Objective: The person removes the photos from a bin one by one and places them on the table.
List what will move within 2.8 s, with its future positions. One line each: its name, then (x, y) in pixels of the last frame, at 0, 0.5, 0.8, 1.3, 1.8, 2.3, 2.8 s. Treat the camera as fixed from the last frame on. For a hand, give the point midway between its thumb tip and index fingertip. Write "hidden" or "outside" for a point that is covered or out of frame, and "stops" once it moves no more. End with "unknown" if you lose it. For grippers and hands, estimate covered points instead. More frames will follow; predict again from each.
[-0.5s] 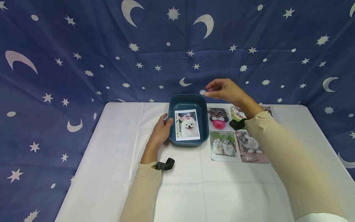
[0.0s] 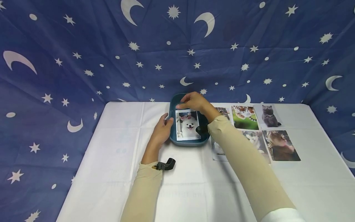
white dog photo: (188, 125) (187, 126) (187, 127) (190, 121) (257, 119) (303, 124) hidden
right hand: (179, 105) (181, 111) (182, 114) (187, 109) (252, 103) (297, 106) unknown

